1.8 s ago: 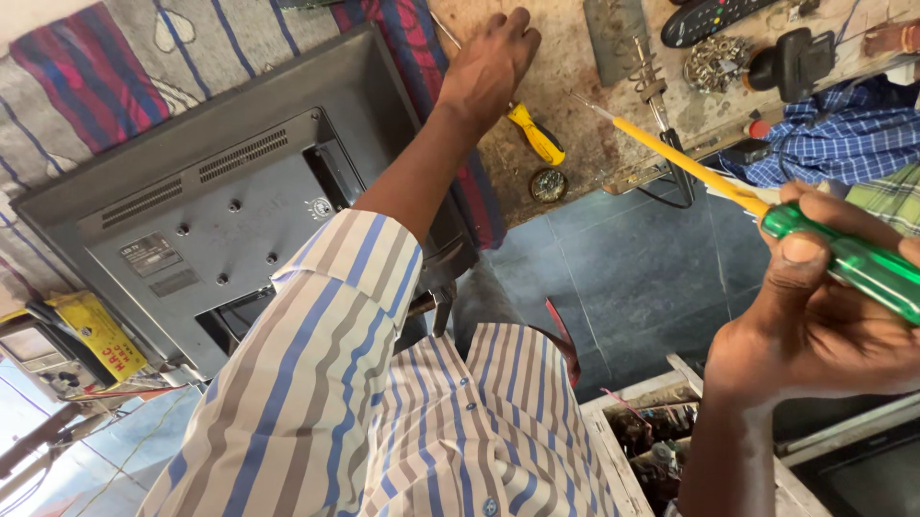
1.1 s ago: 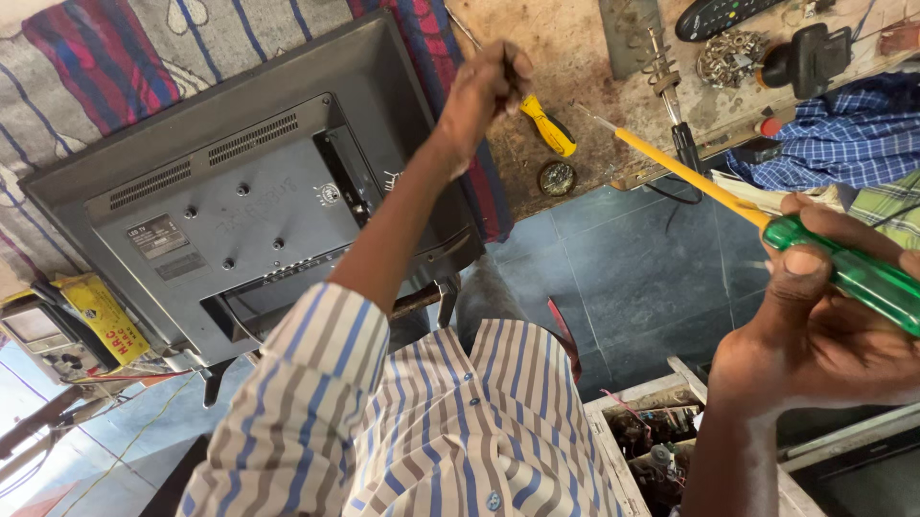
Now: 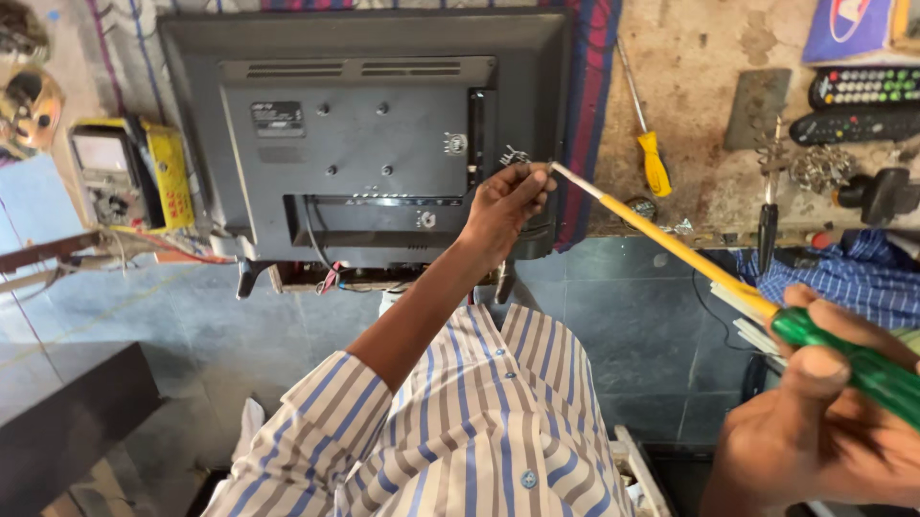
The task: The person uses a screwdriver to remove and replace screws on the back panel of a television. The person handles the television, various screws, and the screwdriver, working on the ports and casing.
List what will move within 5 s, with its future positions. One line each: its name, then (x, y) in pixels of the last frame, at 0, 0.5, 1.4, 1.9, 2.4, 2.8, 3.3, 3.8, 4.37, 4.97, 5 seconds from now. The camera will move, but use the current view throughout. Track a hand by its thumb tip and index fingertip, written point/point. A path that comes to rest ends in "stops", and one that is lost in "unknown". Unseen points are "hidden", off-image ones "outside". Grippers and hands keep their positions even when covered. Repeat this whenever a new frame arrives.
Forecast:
green-handled screwdriver with yellow shaft: (770, 312) (615, 313) (375, 320) (237, 295) (161, 294) (93, 337) (79, 338) (59, 339) (67, 351) (61, 340) (59, 340)
small metal screw: (551, 165) (428, 195) (298, 249) (219, 280) (157, 304) (87, 331) (82, 341) (72, 348) (63, 351) hidden hidden
left hand: (537, 175)/(547, 169) (405, 190)/(427, 199) (286, 250)/(302, 248) (220, 288)/(231, 276) (234, 274)/(244, 265) (244, 260)/(256, 246) (246, 257)/(256, 245) (277, 249)/(283, 231) (270, 243)/(280, 227) stops
right hand: (836, 350)/(845, 334) (669, 344)/(700, 329) (375, 346)/(417, 329) (219, 315)/(237, 282) (133, 307)/(144, 275) (91, 343)/(67, 333) (79, 341)/(52, 330) (59, 343)/(35, 327) (83, 349)/(23, 335) (83, 342)/(18, 325) (81, 343)/(18, 326)

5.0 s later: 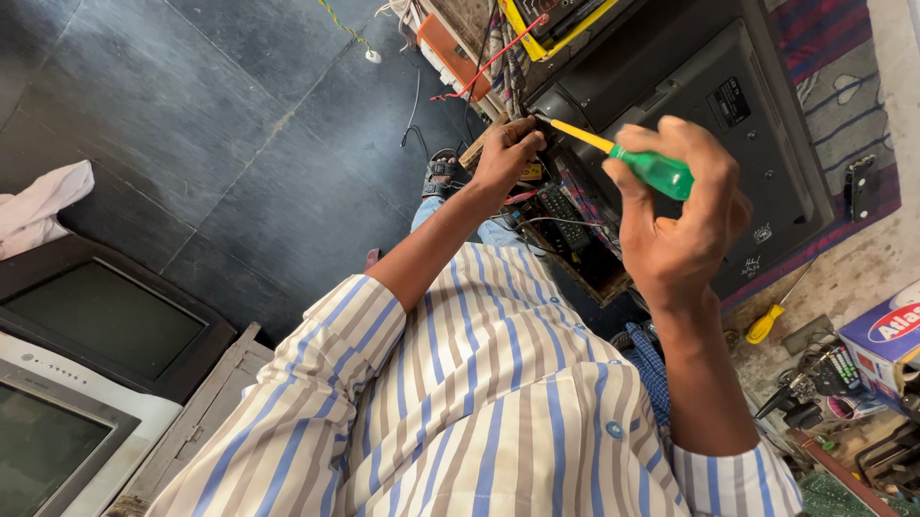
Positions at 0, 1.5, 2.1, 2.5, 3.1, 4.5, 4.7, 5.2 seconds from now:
green-handled screwdriver with yellow shaft: (611, 148) (627, 151) (618, 140) (623, 143) (821, 291) (835, 443) (831, 450) (866, 436)
small metal screw: hidden hidden hidden hidden hidden (694, 271) (703, 280) (844, 307)
left hand: (540, 137)/(542, 123) (537, 133)/(542, 119) (536, 132)/(539, 116) (535, 132)/(535, 115) (562, 147)/(563, 150) (691, 262)/(690, 267) (701, 273)/(701, 282) (687, 299)/(700, 296)
right hand: (602, 168)/(680, 126) (610, 163)/(689, 110) (617, 151)/(655, 115) (620, 141)/(668, 128) (858, 330)/(912, 327) (861, 477)/(902, 490) (851, 482)/(897, 503) (871, 466)/outside

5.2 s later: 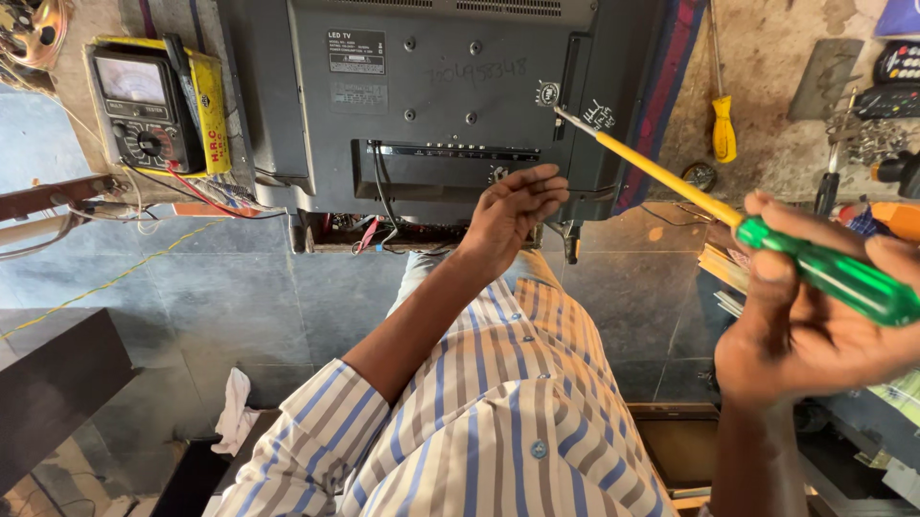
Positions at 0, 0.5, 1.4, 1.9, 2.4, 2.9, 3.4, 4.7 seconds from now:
green-handled screwdriver with yellow shaft: (735, 221) (713, 192) (696, 149) (654, 138) (667, 126) (647, 122) (659, 118) (643, 100)
small metal screw: (556, 109) (536, 105) (535, 108) (528, 110) (524, 111) (519, 110) (526, 108) hidden
left hand: (537, 189)/(553, 172) (486, 204)/(503, 191) (491, 191)/(509, 187) (492, 193)/(510, 188) (493, 194)/(511, 189) (493, 194)/(511, 190) (492, 193)/(512, 189) (452, 201)/(458, 203)
right hand: (772, 257)/(875, 246) (746, 228)/(842, 207) (724, 188)/(833, 139) (674, 172)/(763, 123) (682, 141)/(789, 83) (677, 135)/(787, 92) (689, 138)/(791, 86) (685, 130)/(792, 43)

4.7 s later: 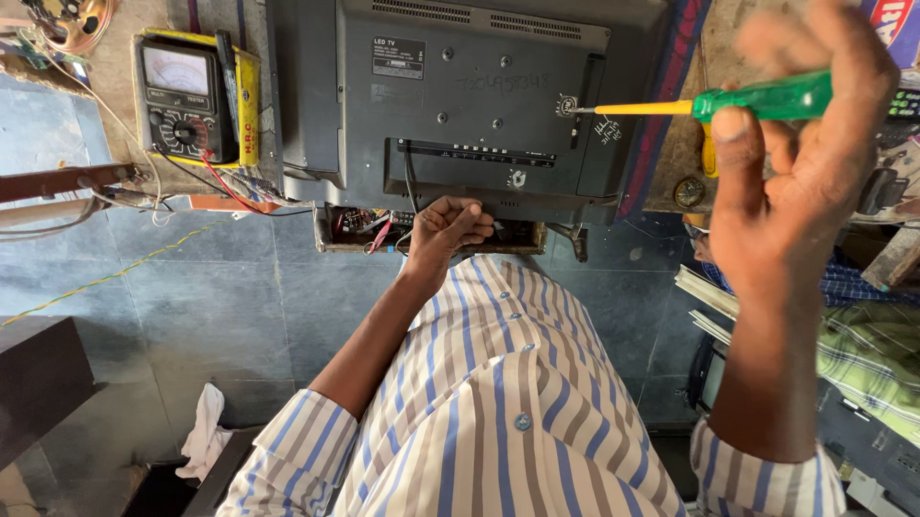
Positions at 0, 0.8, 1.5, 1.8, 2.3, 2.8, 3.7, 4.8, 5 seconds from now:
green-handled screwdriver with yellow shaft: (691, 106) (714, 123) (702, 245) (711, 248) (707, 250) (663, 272) (633, 262) (626, 224) (624, 222)
small metal screw: hidden hidden (491, 177) (496, 183) (508, 184) (533, 192) (525, 206) hidden hidden
left hand: (474, 207)/(477, 210) (477, 198)/(484, 209) (476, 172)/(485, 184) (478, 172)/(485, 191) (468, 177)/(509, 191) (521, 209)/(550, 203) (520, 227)/(538, 206) (607, 227)/(607, 214) (605, 222)/(611, 216)
right hand: (730, 132)/(823, 60) (750, 128)/(829, 98) (765, 271)/(848, 249) (775, 275)/(856, 245) (766, 277)/(837, 250) (696, 299)/(755, 288) (655, 286)/(707, 268) (650, 241)/(688, 233) (645, 251)/(682, 234)

